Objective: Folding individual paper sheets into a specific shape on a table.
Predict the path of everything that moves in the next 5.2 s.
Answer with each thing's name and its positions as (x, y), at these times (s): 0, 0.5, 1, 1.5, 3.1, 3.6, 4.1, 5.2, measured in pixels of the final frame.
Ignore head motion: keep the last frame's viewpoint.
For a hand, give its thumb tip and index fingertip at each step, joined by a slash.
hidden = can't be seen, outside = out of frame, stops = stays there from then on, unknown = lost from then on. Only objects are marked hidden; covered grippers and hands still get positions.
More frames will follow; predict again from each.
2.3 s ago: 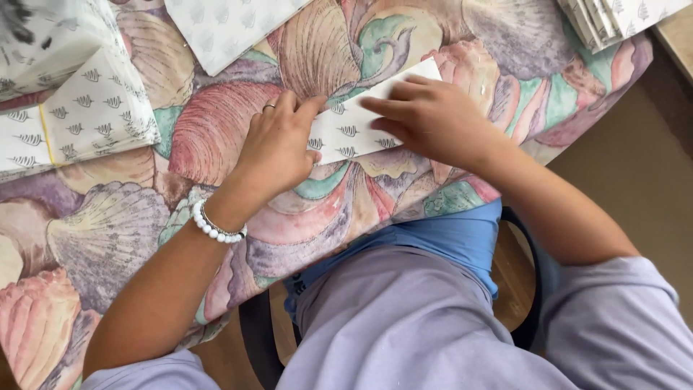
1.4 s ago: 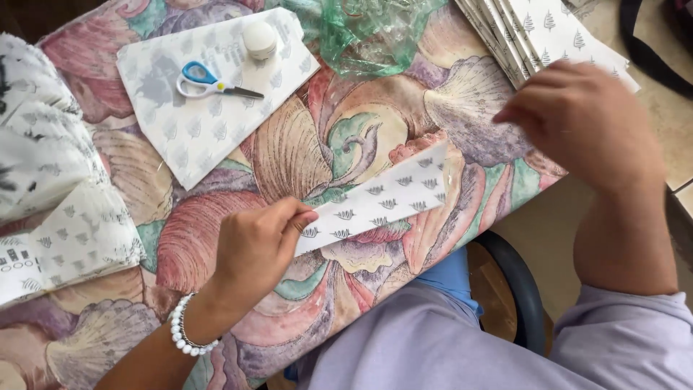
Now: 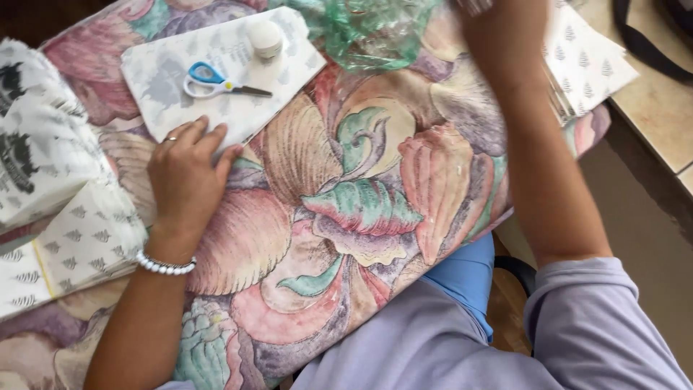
folded white leaf-print paper: (579, 54) (570, 35) stops
white leaf-print paper sheet with logo: (217, 81) (232, 82) (235, 84) (231, 83) (230, 121) (221, 149) (196, 212) (347, 156)
left hand: (240, 150)/(224, 126) (205, 137)/(177, 141) (230, 150)/(223, 154) (216, 139)/(170, 137) (102, 127)/(134, 114) (137, 175)/(130, 162) (104, 308)/(89, 285) (252, 264)/(247, 236)
right hand: (465, 16)/outside (230, 114)/(232, 118) (238, 132)/(225, 134) (221, 133)/(225, 127) (220, 140)/(194, 97) (219, 86)/(212, 74) unknown

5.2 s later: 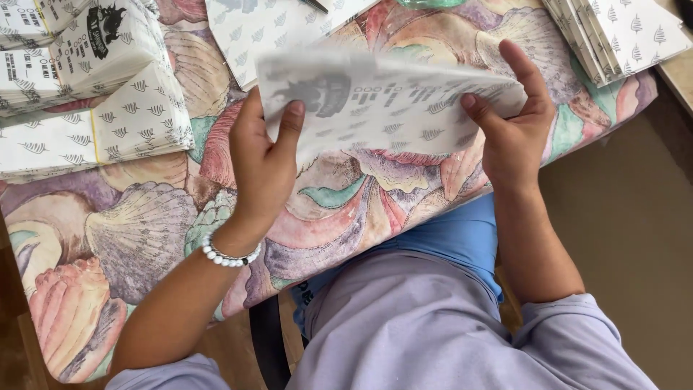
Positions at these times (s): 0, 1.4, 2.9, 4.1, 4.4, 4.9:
white leaf-print paper sheet with logo: (384, 106) (380, 83) (384, 92) (372, 93) (363, 97) (370, 148)
left hand: (299, 103)/(298, 87) (303, 110)/(304, 96) (286, 104)/(299, 106) (292, 118)/(295, 109) (290, 123)/(300, 130) (294, 104)/(291, 87)
right hand: (463, 97)/(502, 48) (464, 114)/(512, 69) (460, 118)/(476, 108) (414, 46)/(417, 37) (416, 43)/(412, 53) (351, 94)/(348, 97)

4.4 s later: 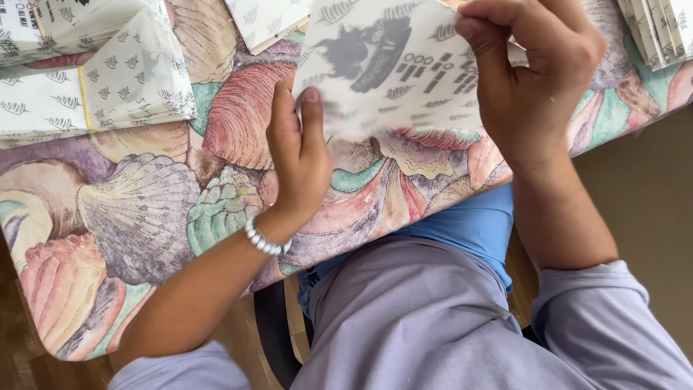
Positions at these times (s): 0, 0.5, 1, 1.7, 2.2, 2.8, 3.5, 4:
white leaf-print paper sheet with logo: (401, 70) (394, 129) (395, 126) (392, 131) (392, 135) (401, 140) (404, 136) (403, 135)
left hand: (312, 99)/(322, 107) (312, 74)/(309, 54) (319, 72)/(320, 73) (317, 73)/(324, 74) (299, 75)/(293, 80) (326, 101)/(344, 71) (323, 104)/(351, 70) (331, 107)/(359, 76)
right hand: (473, 5)/(469, 18) (375, 65)/(372, 69) (382, 69)/(371, 69) (392, 77)/(351, 76) (386, 87)/(352, 77) (395, 85)/(365, 77) (468, 78)/(422, 65) (461, 80)/(402, 70)

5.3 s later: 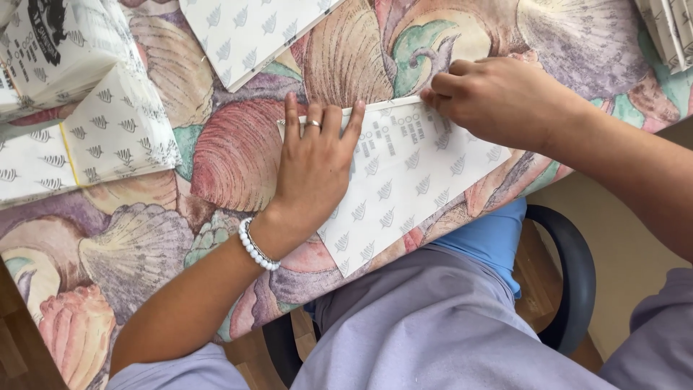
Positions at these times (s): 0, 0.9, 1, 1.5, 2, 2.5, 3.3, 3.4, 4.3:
white leaf-print paper sheet with logo: (395, 171) (396, 162) (394, 155) (380, 172) (378, 180) (375, 172) (373, 174) (371, 173) (380, 172)
left hand: (340, 140)/(361, 102) (340, 138)/(371, 98) (340, 139)/(371, 100) (322, 138)/(338, 112) (345, 147)/(343, 110) (352, 150)/(341, 110) (329, 148)/(324, 112) (331, 148)/(329, 111) (382, 129)/(374, 102)
right hand: (453, 102)/(436, 97) (509, 85)/(497, 88) (526, 69)/(523, 87) (442, 103)/(440, 104) (380, 120)/(376, 119) (482, 100)/(470, 101) (441, 110)/(431, 106) (421, 113)/(413, 111) (465, 100)/(461, 95)

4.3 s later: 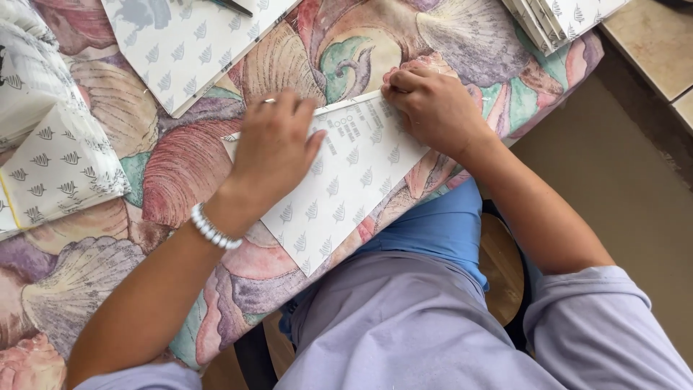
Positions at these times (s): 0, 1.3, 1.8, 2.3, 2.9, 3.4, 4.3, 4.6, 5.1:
white leaf-print paper sheet with logo: (330, 173) (329, 173) (337, 152) (309, 33) (250, 65) (292, 112) (319, 128) (311, 121) (336, 134)
left hand: (323, 132)/(312, 109) (346, 124)/(340, 88) (343, 93)/(336, 93) (238, 30)/(243, 37) (216, 115)/(204, 124) (220, 130)/(215, 106) (234, 141)/(236, 133) (232, 139)/(233, 131) (264, 191)/(271, 186)
right hand: (393, 100)/(389, 97) (393, 93)/(397, 105) (423, 55)/(427, 17) (385, 39)/(376, 21) (362, 50)/(372, 53) (341, 76)/(356, 68) (317, 78)/(306, 52) (300, 209)/(294, 194) (308, 214)/(293, 203)

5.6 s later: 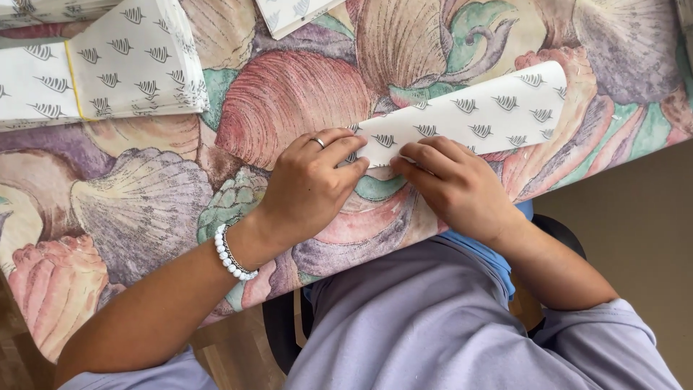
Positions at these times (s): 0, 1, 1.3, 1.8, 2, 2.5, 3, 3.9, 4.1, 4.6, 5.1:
left hand: (364, 164)/(367, 162) (353, 167)/(354, 172) (354, 167)/(356, 169) (346, 172)/(360, 168) (351, 170)/(361, 167) (356, 165)/(362, 169) (356, 162)/(369, 156) (353, 164)/(368, 159) (352, 170)/(368, 159) (357, 172)/(371, 157) (347, 173)/(398, 158)
right hand: (409, 170)/(398, 165) (474, 155)/(461, 146) (485, 153)/(468, 145) (484, 156)/(473, 147) (432, 163)/(425, 155) (427, 159)/(422, 156) (481, 153)/(463, 146) (483, 153)/(471, 147) (464, 154)/(457, 143) (442, 111)/(414, 107) (514, 105)/(498, 100)

